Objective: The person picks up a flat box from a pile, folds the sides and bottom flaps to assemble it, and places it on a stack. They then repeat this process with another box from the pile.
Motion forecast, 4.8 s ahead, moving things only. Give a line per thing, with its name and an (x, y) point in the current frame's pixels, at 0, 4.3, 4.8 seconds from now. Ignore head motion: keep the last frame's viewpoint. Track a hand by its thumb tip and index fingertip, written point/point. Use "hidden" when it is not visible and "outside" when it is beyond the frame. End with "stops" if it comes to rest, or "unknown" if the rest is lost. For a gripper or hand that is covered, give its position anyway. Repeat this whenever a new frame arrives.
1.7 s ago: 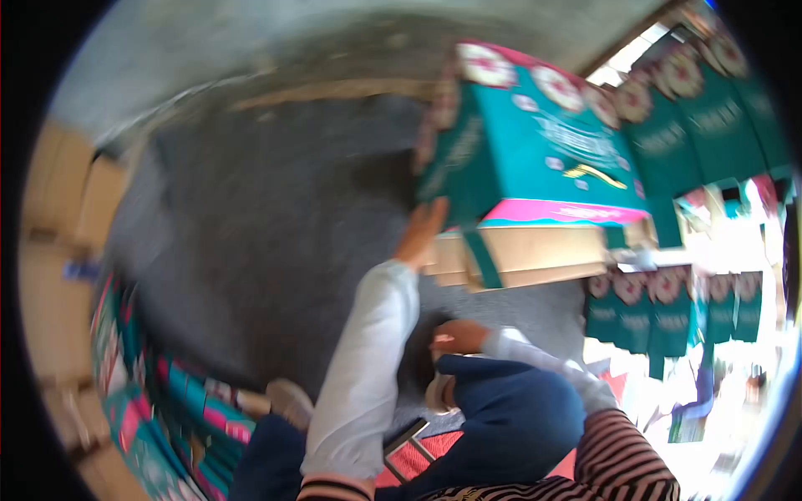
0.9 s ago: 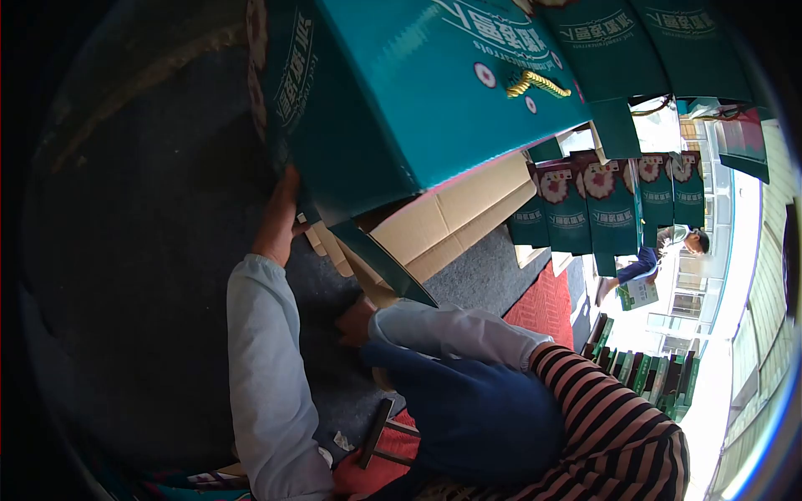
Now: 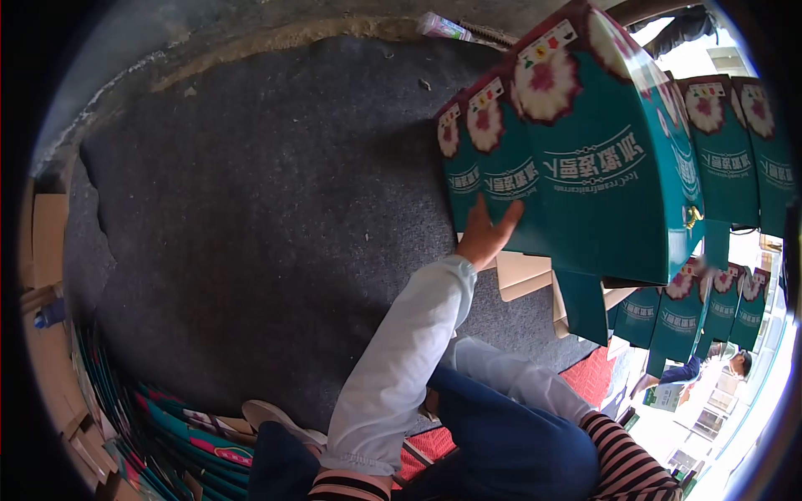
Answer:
stack of three teal gift boxes: (570, 169) (603, 166) (584, 170)
left hand: (517, 205)/(484, 191) (537, 90)/(537, 65) (501, 98)/(508, 93)

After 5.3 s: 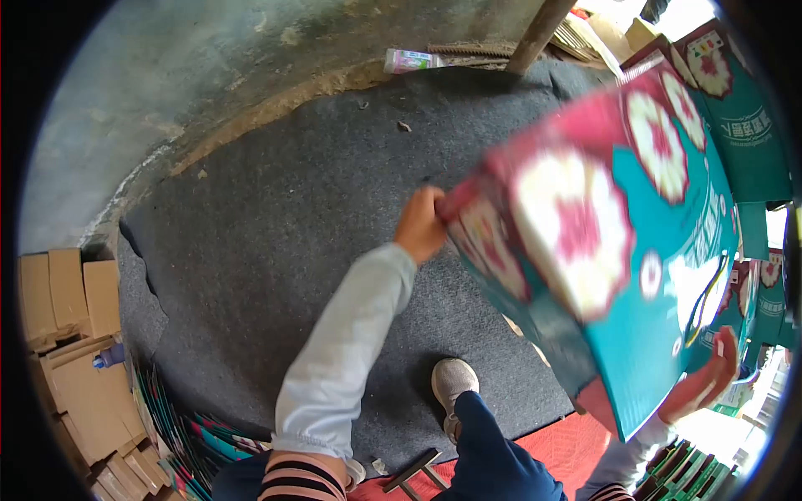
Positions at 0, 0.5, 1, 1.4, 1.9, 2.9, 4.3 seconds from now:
stack of three teal gift boxes: (595, 244) (591, 324) (599, 337) (602, 346) (647, 391) hidden hidden
left hand: (456, 214)/(448, 203) (460, 278)/(455, 287) (470, 298)/(466, 305) (477, 296)/(493, 313) (442, 326)/(474, 325) (750, 373)/(755, 378) (537, 455)/(520, 419)

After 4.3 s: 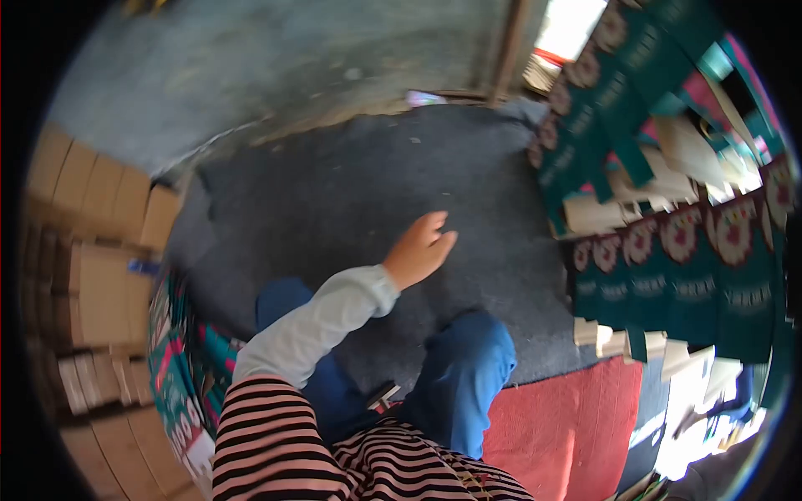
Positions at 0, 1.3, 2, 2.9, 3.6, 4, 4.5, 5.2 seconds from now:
teal and pink gift box: hidden (176, 421) (150, 454) (233, 349) (253, 370) (201, 347) (234, 331) (238, 310)
left hand: (418, 246)/(411, 224) (215, 453)/(221, 449) (161, 442)/(167, 449) (219, 327)/(199, 324) (230, 365)/(223, 346) (180, 377)/(165, 362) (229, 374)/(199, 350) (250, 318)/(233, 293)

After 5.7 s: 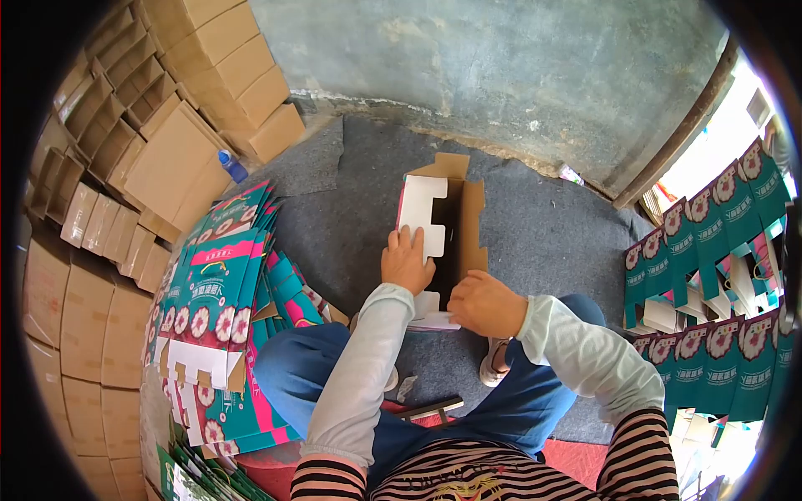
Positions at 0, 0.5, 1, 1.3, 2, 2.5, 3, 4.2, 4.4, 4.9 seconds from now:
teal and pink gift box: (439, 248) (442, 248) (446, 245) (442, 260) (439, 279) (443, 282) (439, 281) (445, 295) (448, 295) (443, 303)
left hand: (428, 262)/(420, 230) (426, 269)/(415, 243) (438, 309)/(443, 294) (467, 329)/(441, 303) (431, 330)/(414, 313) (448, 341)/(432, 310) (387, 332)/(363, 319) (385, 337)/(375, 321) (385, 333)/(376, 319) (421, 329)/(402, 318)
right hand: (453, 327)/(457, 318) (452, 288)/(454, 273) (474, 181)/(485, 159) (478, 206)/(465, 198) (496, 236)/(505, 242) (490, 296)/(469, 263) (500, 224)/(505, 223) (500, 240)/(493, 237) (502, 232)/(496, 240) (494, 272)/(487, 266)

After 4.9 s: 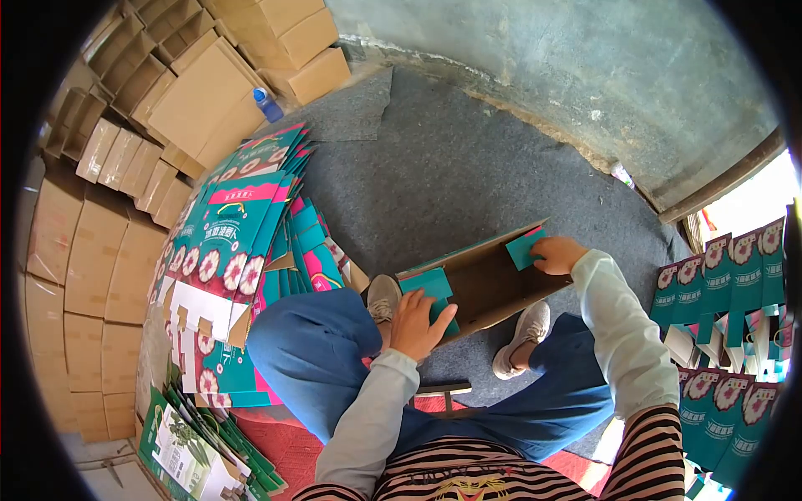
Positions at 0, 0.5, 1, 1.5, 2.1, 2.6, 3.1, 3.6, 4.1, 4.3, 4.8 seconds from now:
teal and pink gift box: (479, 286) (480, 285) (494, 293) (490, 291) (489, 291) (491, 280) (471, 287) (477, 281) (469, 287) stops
left hand: (451, 312)/(432, 295) (408, 316)/(397, 298) (422, 296)/(414, 281) (412, 289)/(413, 285) (422, 299)/(416, 285) (428, 295)/(426, 280) (420, 316)/(409, 285) (425, 311)/(413, 285) (415, 323)/(399, 287) (437, 320)/(404, 276) (438, 318)/(403, 276)
right hand: (538, 262)/(531, 253) (554, 251)/(540, 246) (558, 237)/(549, 238) (555, 229)/(550, 230) (549, 236)/(541, 225) (538, 251)/(529, 229) (536, 262)/(523, 229) (528, 261)/(515, 232) stops

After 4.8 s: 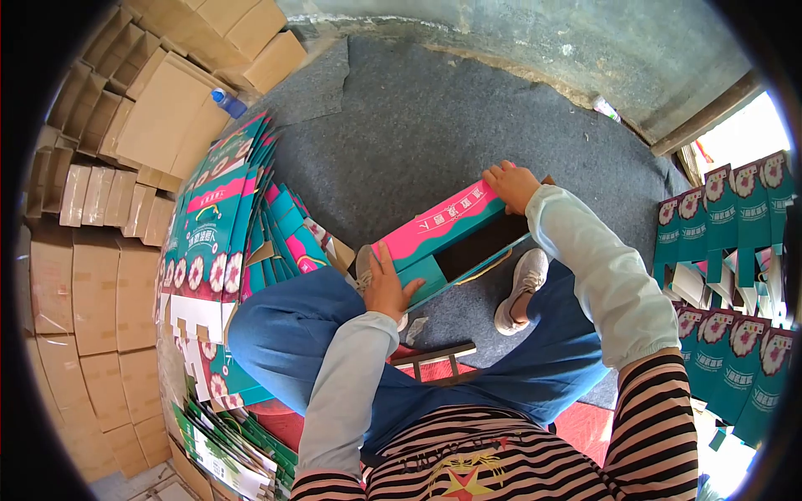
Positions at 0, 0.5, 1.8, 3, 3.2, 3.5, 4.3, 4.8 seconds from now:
teal and pink gift box: (449, 242) (456, 242) (458, 236) (551, 135) (601, 161) (626, 191) (633, 195) (633, 195)
left hand: (421, 282)/(378, 244) (409, 268)/(378, 241) (406, 267)/(375, 239) (499, 199)/(475, 166) (557, 210)/(538, 179) (591, 218)/(573, 203) (507, 212)/(497, 189) (223, 310)/(201, 301)
right hand: (511, 209)/(490, 178) (513, 202)/(505, 172) (524, 219)/(537, 202) (594, 188)/(614, 178) (618, 230)/(636, 229) (633, 263)/(643, 261) (585, 262)/(587, 259) (585, 237)/(580, 228)

